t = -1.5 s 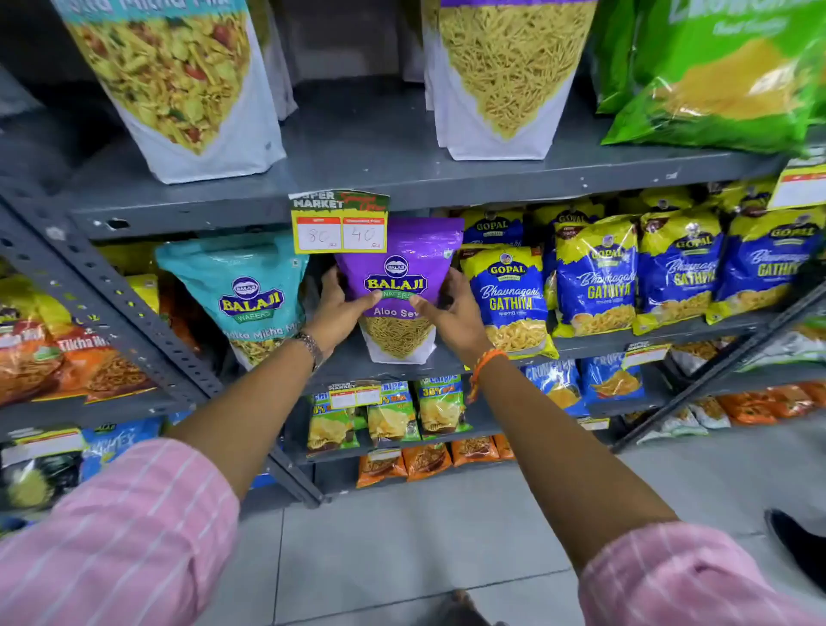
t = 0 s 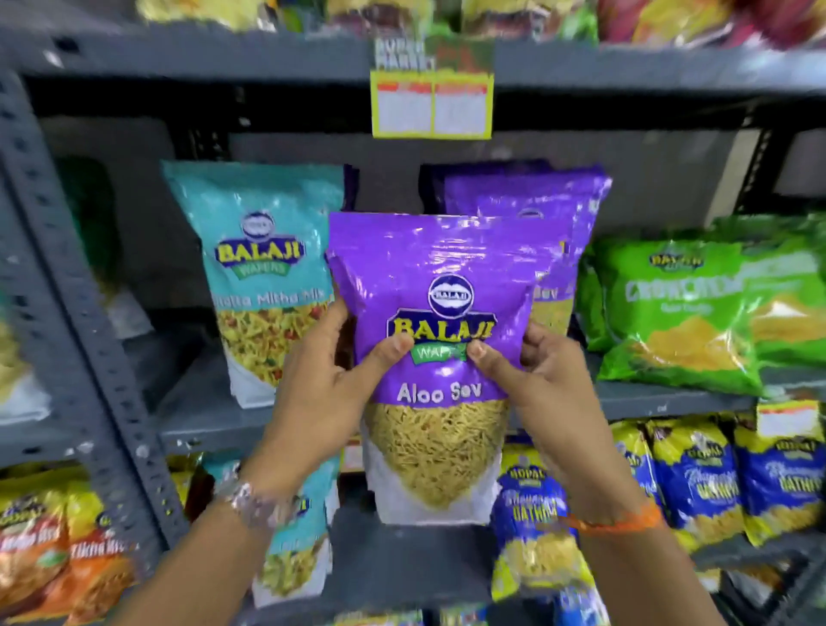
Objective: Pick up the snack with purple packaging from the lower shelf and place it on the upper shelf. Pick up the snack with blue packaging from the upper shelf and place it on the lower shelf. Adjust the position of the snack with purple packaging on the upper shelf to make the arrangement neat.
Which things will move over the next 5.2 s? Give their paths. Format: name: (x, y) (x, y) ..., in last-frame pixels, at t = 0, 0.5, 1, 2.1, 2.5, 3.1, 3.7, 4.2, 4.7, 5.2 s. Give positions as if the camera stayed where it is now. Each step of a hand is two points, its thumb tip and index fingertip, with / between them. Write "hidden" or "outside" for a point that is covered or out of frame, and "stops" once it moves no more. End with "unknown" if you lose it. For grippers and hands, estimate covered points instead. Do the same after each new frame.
purple Balaji Aloo Sev pouch: (439, 368) (412, 280) (404, 290) stops
teal-blue Balaji Khatta Mitha Mix pouch: (262, 281) (262, 281) (262, 281) (277, 287) (293, 331) outside (411, 501) (411, 503) stops
left hand: (404, 333)/(388, 297) (388, 246)/(374, 232) (305, 291)/(295, 265) (227, 355)/(208, 349) (196, 461)/(204, 411) outside (392, 546)/(384, 519) (394, 552)/(382, 521) (368, 571)/(369, 541) (360, 350)/(347, 322)
right hand: (469, 354)/(471, 331) (426, 262)/(439, 260) (427, 291)/(473, 256) (278, 369)/(290, 341) (279, 461)/(317, 391) outside (431, 556)/(447, 510) (435, 552)/(444, 507) (476, 516)/(478, 493) (420, 366)/(451, 337)

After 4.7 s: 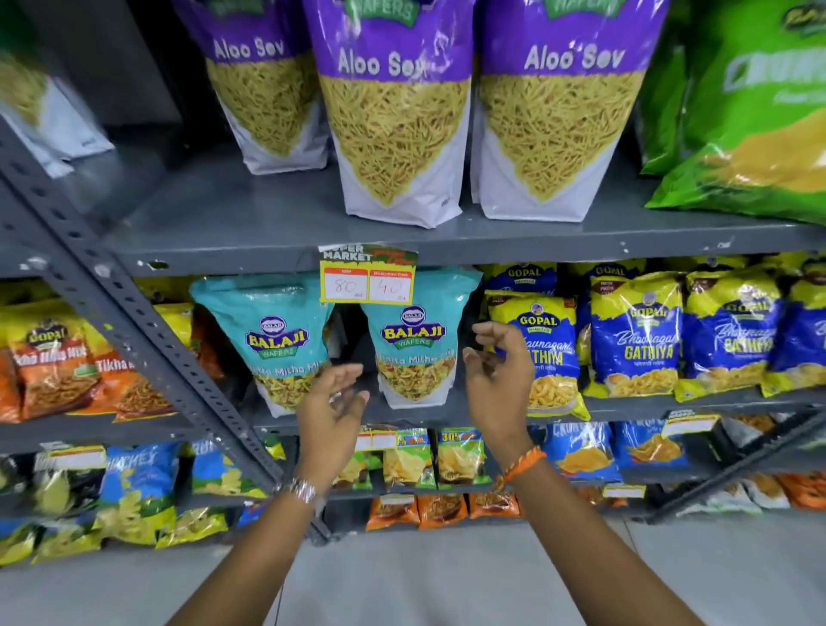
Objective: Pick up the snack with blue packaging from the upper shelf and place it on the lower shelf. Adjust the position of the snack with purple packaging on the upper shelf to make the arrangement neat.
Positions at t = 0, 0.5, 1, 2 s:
purple Balaji Aloo Sev pouch: (394, 77) (394, 77) (381, 60) (255, 80)
left hand: (362, 394)/(363, 369) (329, 148)/(311, 108) (336, 143)/(320, 109) (223, 169)/(201, 133)
right hand: (473, 352)/(477, 330) (407, 169)/(455, 134) (380, 164)/(408, 114) (272, 180)/(308, 138)

